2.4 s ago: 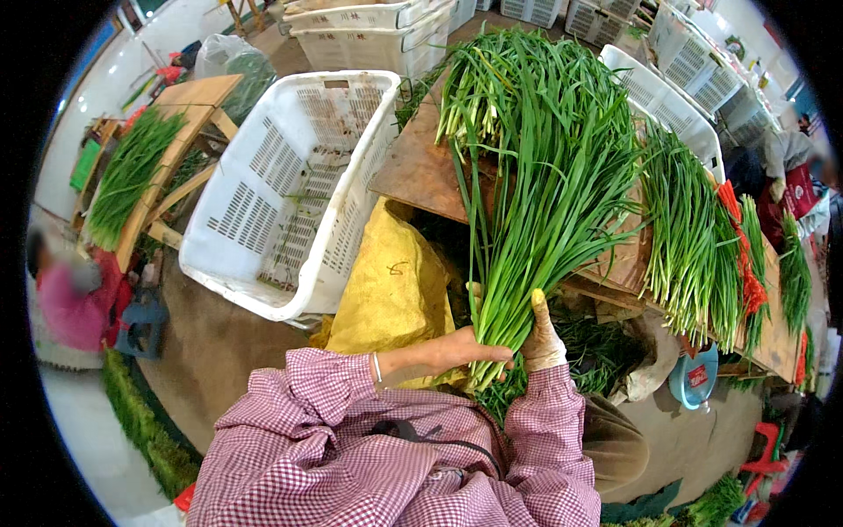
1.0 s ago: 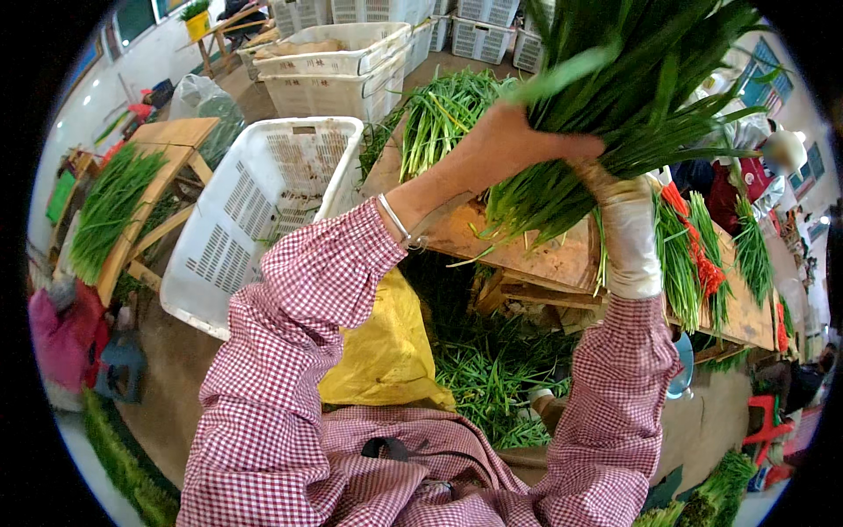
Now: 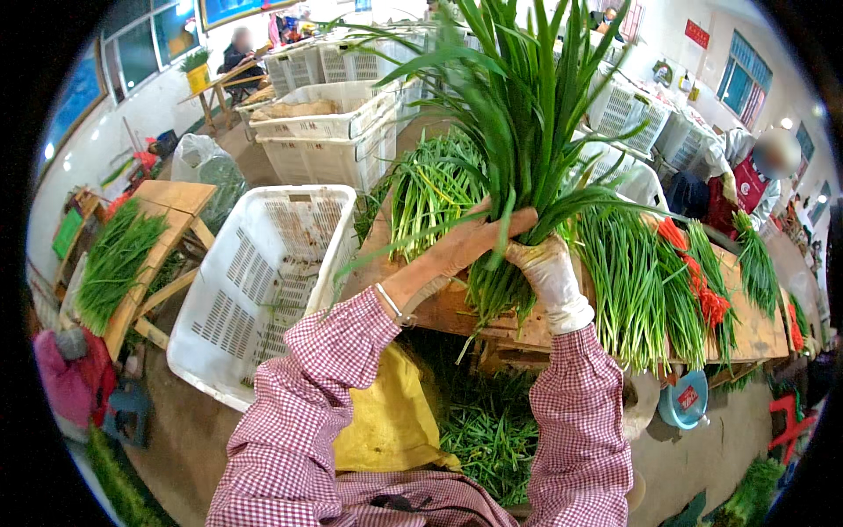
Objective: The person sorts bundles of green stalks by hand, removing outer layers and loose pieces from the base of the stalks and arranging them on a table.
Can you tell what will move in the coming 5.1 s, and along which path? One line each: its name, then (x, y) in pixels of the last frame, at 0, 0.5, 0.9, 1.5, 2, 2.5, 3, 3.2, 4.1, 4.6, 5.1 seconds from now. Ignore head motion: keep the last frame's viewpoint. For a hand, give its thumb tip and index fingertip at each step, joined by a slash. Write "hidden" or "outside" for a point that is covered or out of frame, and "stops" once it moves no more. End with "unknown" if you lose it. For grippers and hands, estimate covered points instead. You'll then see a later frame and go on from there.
bunch of green garlic chives: (520, 184) (541, 174) (559, 211) (439, 251) (447, 249) (430, 251) (400, 270) (413, 275) (401, 277) (394, 290) (395, 273)
single loose chive leaf: hidden hidden hidden hidden hidden hidden (570, 406) (577, 377) hidden hidden hidden
left hand: (531, 219)/(532, 195) (558, 217)/(545, 170) (594, 232)/(591, 201) (416, 143)/(427, 148) (429, 153)/(439, 163) (408, 143)/(417, 148) (351, 167)/(360, 175) (364, 173)/(380, 179) (355, 181)/(372, 181) (347, 175)/(364, 188) (350, 173)/(366, 181)
right hand: (502, 243)/(511, 206) (548, 214)/(546, 180) (575, 171)/(552, 148) (554, 356)/(515, 335) (551, 373)/(543, 365) (586, 363)/(567, 357) (531, 370)/(512, 342) (524, 350)/(513, 332) (506, 358)/(487, 335) (513, 422)/(495, 410) (504, 375)/(476, 353)

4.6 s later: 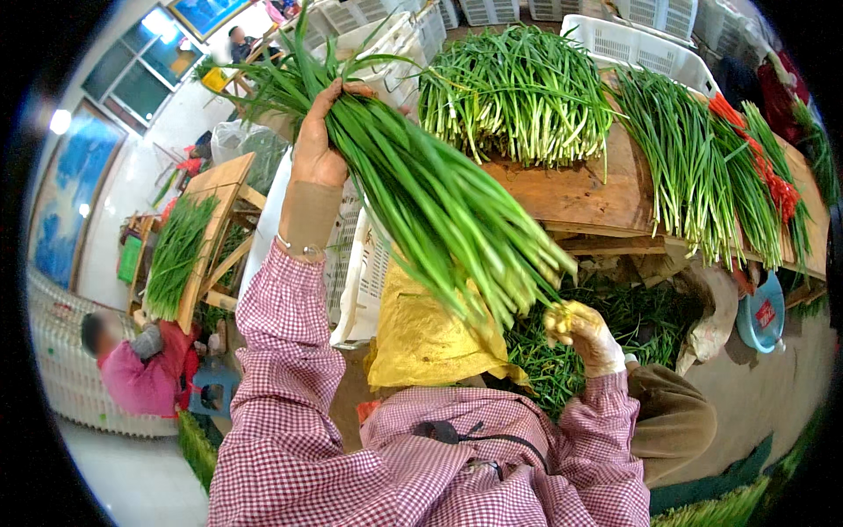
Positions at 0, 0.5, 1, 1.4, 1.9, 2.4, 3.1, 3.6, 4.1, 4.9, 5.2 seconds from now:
bunch of green garlic chives: (408, 178) (405, 160) (408, 125) (406, 126) (425, 112) (411, 119) (448, 103) (399, 111) (409, 126) (394, 144) (409, 149)
left hand: (332, 83)/(351, 88) (331, 79)/(351, 82) (325, 54)/(340, 57) (317, 55)/(334, 54) (364, 24)/(381, 30) (337, 44)/(347, 50) (380, 8)/(395, 17) (321, 32)/(333, 40) (314, 59)/(329, 61) (300, 66)/(315, 75) (307, 73)/(323, 78)
right hand: (571, 322)/(552, 309) (547, 257)/(517, 238) (578, 299)/(579, 300) (574, 260)/(563, 247) (546, 237)/(546, 227) (585, 325)/(589, 318) (550, 236)/(555, 228) (569, 346)/(582, 332) (538, 283)/(515, 297) (562, 332)/(561, 332) (514, 313)/(507, 279)

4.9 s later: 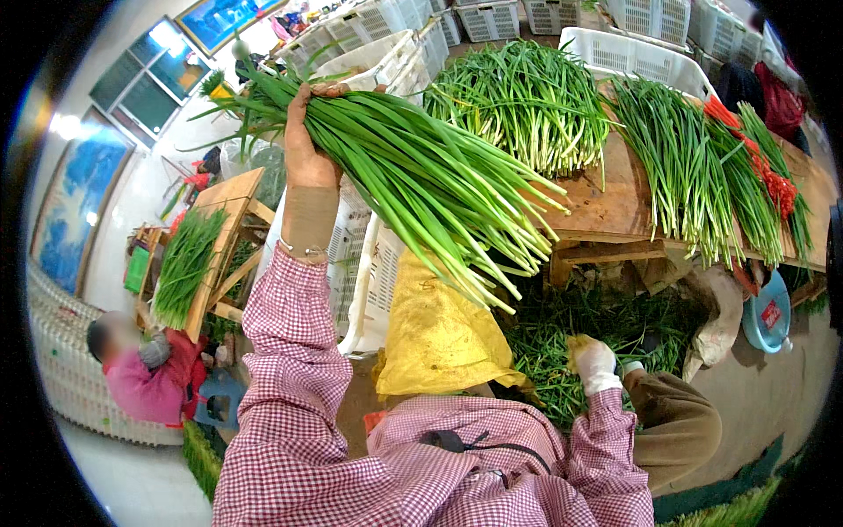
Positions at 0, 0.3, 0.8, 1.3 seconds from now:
bunch of green garlic chives: (395, 161) (409, 164) (405, 174) (432, 196)
left hand: (305, 88)/(320, 96) (312, 94)/(327, 99) (307, 110)/(324, 113) (345, 114)/(361, 122)
right hand: (565, 339)/(564, 339) (514, 319)/(506, 286) (566, 300)/(556, 290) (519, 306)/(511, 270)

